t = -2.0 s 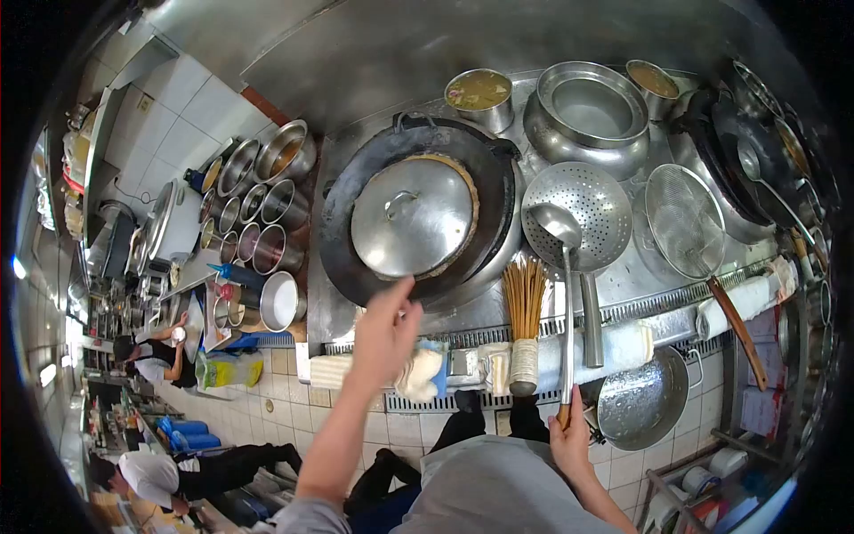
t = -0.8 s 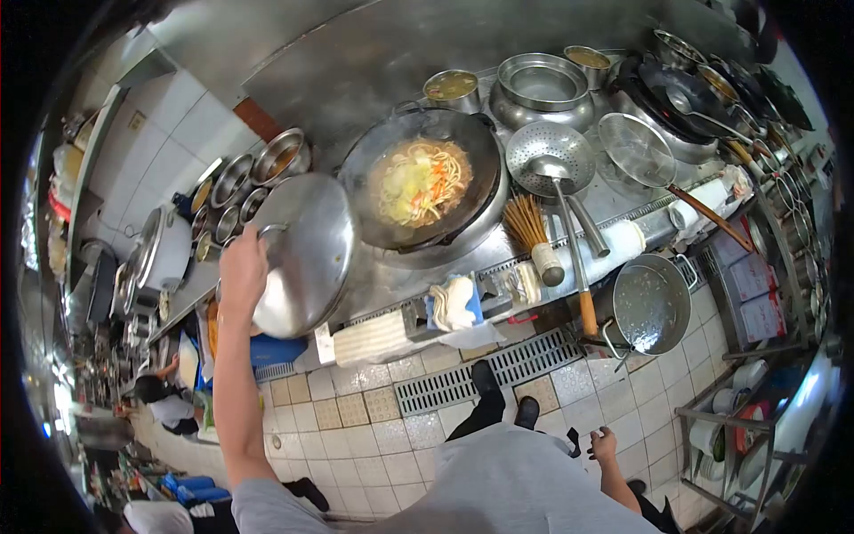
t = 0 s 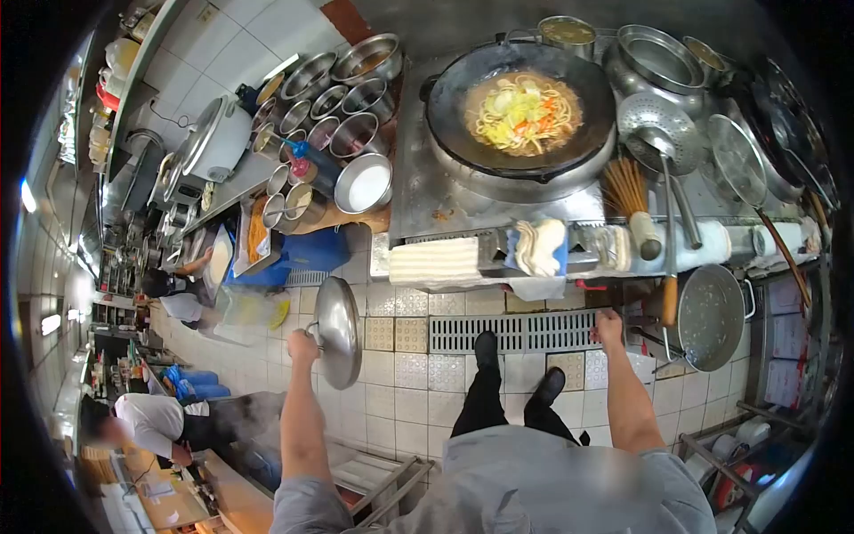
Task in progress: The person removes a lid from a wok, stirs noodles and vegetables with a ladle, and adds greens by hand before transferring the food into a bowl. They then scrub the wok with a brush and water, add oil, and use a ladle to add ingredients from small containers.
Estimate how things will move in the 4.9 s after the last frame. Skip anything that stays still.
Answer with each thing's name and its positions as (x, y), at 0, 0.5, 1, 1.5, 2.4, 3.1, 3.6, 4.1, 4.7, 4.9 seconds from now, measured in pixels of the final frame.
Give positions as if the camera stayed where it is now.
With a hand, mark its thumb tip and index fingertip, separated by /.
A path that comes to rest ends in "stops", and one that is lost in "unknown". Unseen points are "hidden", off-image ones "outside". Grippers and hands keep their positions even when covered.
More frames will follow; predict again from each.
round steel wok lid: (338, 334) (358, 290) (372, 259) hidden hidden hidden hidden hidden hidden hidden
left hand: (307, 335)/(308, 340) (345, 299)/(349, 301) (369, 255)/(373, 255) (370, 223)/(373, 218) (373, 229)/(372, 231) (435, 208)/(436, 200) (436, 223)/(436, 219) (414, 139)/(410, 128) (546, 296)/(539, 293) (540, 295)/(536, 297)
right hand: (598, 311)/(600, 310) (617, 288)/(610, 283) (623, 285)/(617, 278) (619, 300)/(612, 295) (588, 360)/(585, 373) (549, 457)/(551, 460) (543, 449)/(542, 451) (550, 441)/(550, 445) (687, 333)/(666, 332) (673, 279)/(659, 281)

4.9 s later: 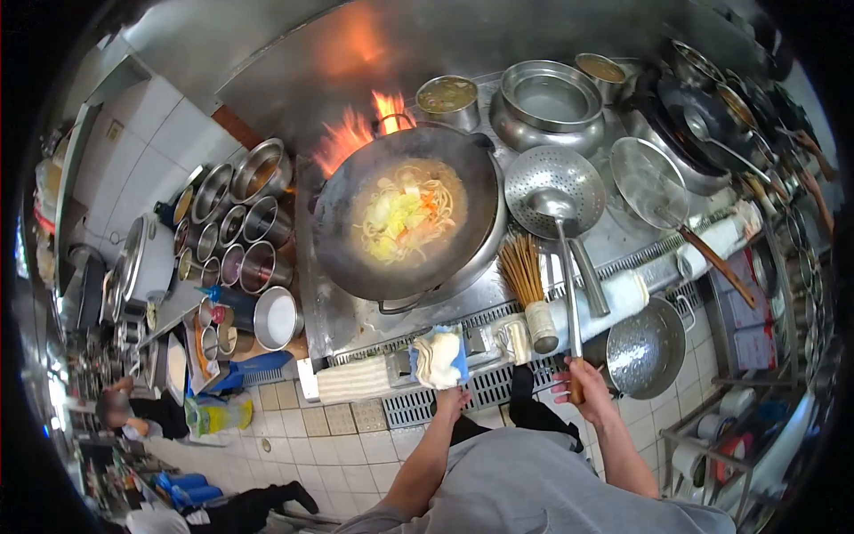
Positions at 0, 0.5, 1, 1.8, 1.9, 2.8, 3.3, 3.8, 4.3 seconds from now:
long steel ladle with wooden handle: (570, 280) (577, 241) (476, 217) (479, 243) (485, 266) (480, 303) (481, 237) (452, 217) (455, 266)
left hand: (461, 381)/(459, 382) (455, 399)/(447, 393) (413, 444)/(403, 442) (405, 439)/(402, 433) (398, 429)/(394, 420) (401, 463)/(399, 455) (413, 486)/(411, 482) (416, 482)/(413, 477) (414, 482)/(410, 475)
right hand: (576, 362)/(564, 363) (577, 337)/(578, 325) (491, 301)/(491, 278) (575, 304)/(558, 271) (571, 364)/(564, 324) (568, 398)/(570, 353) (505, 342)/(514, 306) (460, 279)/(464, 252) (542, 333)/(522, 297)

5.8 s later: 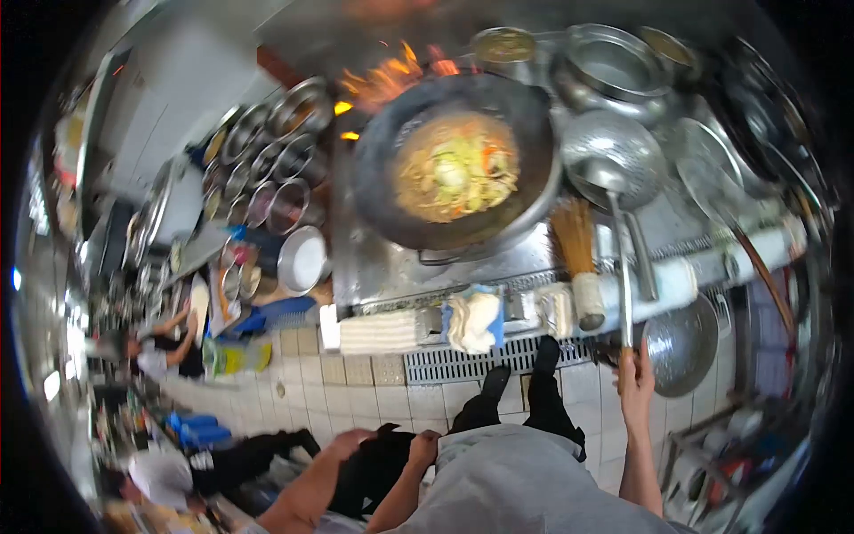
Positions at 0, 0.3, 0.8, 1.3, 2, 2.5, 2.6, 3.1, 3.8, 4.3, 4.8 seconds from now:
long steel ladle with wooden handle: (623, 260) (624, 279) stops
left hand: (438, 435)/(438, 436) (426, 416)/(422, 417) (556, 438)/(553, 431) (671, 501)/(675, 499) (692, 489)/(695, 494) (693, 487)/(695, 485) stops
right hand: (629, 360)/(644, 338) (607, 495)/(619, 492) (556, 524)/(555, 526) (574, 509)/(570, 515) (593, 488)/(578, 502) stops

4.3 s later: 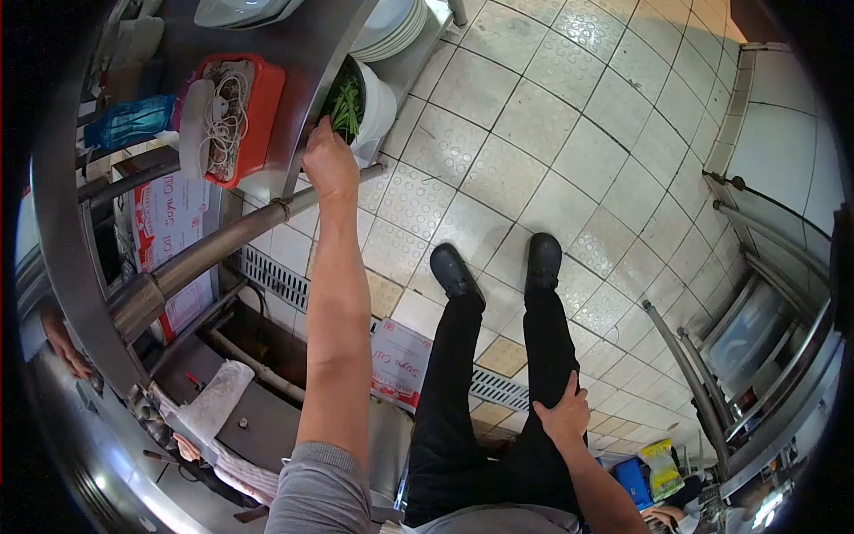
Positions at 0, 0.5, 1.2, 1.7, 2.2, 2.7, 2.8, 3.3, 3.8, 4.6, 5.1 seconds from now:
bunch of green stalks: hidden (346, 117) (356, 108) (434, 169) (500, 370) (441, 493) (430, 517) outside outside outside outside
left hand: (331, 132)/(327, 117) (333, 131)/(327, 119) (332, 129)/(328, 113) (386, 193)/(381, 167) outside outside outside outside outside outside outside
right hand: (539, 406)/(580, 372) (538, 404)/(579, 370) (390, 94)/(373, 101) (420, 141)/(401, 141) (455, 441)/(429, 452) outside outside outside outside outside outside

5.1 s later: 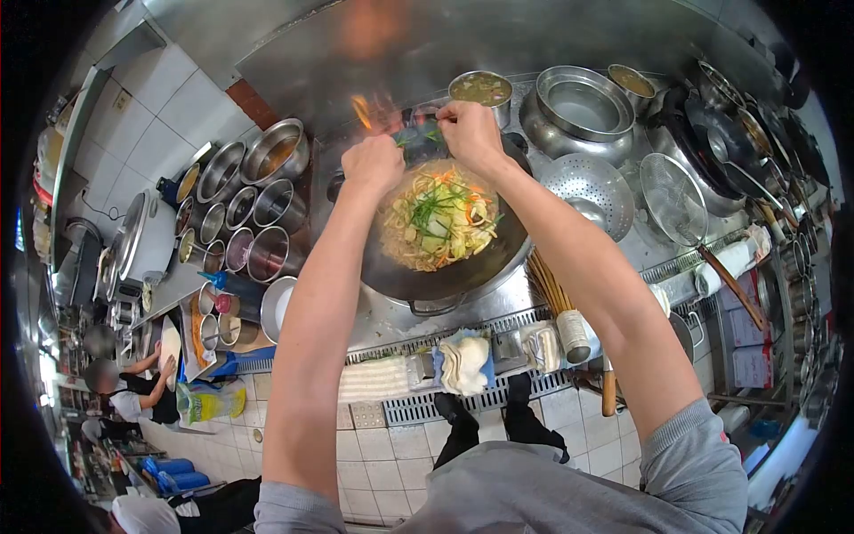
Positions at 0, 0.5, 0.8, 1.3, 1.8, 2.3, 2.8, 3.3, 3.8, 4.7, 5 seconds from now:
long steel ladle with wooden handle: (604, 327) (604, 327) (604, 327) (601, 302) (324, 207) (245, 197) (324, 210) (536, 271) (486, 306) (498, 274) (518, 296)
left hand: (401, 150)/(386, 157) (370, 201)/(365, 192) (353, 209)/(337, 201) (360, 406)/(354, 391) (373, 431)/(366, 415) (398, 503)/(390, 494) (391, 471)/(384, 461) (440, 474)/(434, 462) (448, 476)/(441, 464) (419, 453)/(416, 442) (440, 416)/(429, 398)
right hand: (446, 120)/(440, 117) (424, 134)/(422, 132) (453, 121)/(446, 114) (594, 377)/(597, 376) (361, 305)/(364, 295) (242, 215)/(245, 220) (341, 273)/(336, 267) (578, 375)/(571, 356) (543, 389)/(535, 374) (532, 406)/(533, 360) (525, 398)/(533, 362)

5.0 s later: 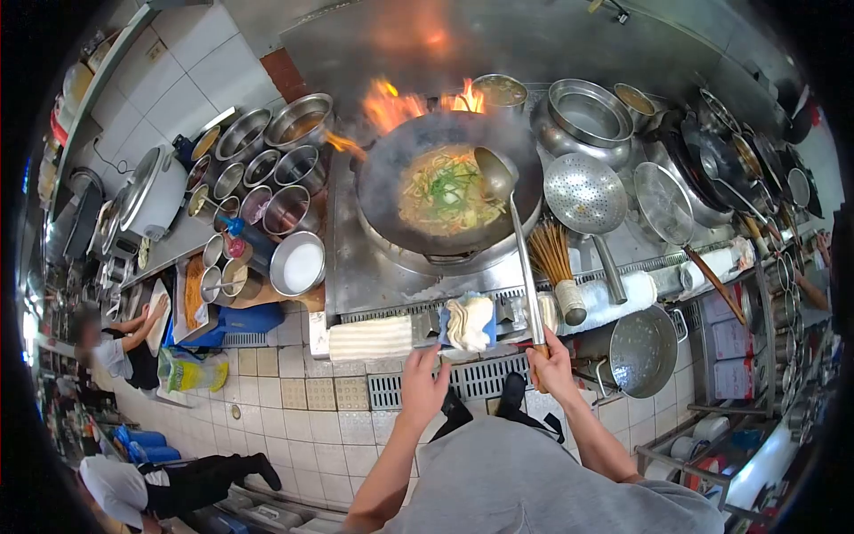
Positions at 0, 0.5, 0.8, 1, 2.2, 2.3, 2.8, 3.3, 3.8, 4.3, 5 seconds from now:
long steel ladle with wooden handle: (524, 260) (525, 255) (517, 196) (480, 193) (541, 265) (544, 262) (527, 282) (527, 271) (525, 261) (525, 256) (524, 233)
black wok: (450, 184) (450, 184) (450, 184) (450, 184) (451, 184) (453, 182) (454, 193) (456, 206) (461, 208) stops
folded cream cloth: (468, 323) (475, 313) (451, 355) (441, 378) (443, 268) (443, 267) (452, 272) (449, 290) (454, 285) (454, 290) (464, 315)
left hand: (447, 365)/(438, 347) (484, 328)/(467, 308) (451, 354)/(453, 339) (439, 379)/(447, 368) (422, 250)/(449, 255) (429, 242)/(449, 250) (444, 254)/(452, 255) (448, 271)/(451, 274) (455, 270)/(458, 271) (452, 272)/(457, 274) (469, 305)/(468, 300)
right hand: (528, 353)/(535, 321) (530, 344)/(530, 322) (529, 261)/(527, 242) (504, 239)/(499, 231) (566, 366)/(571, 326) (579, 374)/(584, 330) (592, 370)/(590, 327) (596, 354)/(590, 317) (596, 343)/(588, 310) (594, 328)/(586, 294) (574, 311)/(573, 275)

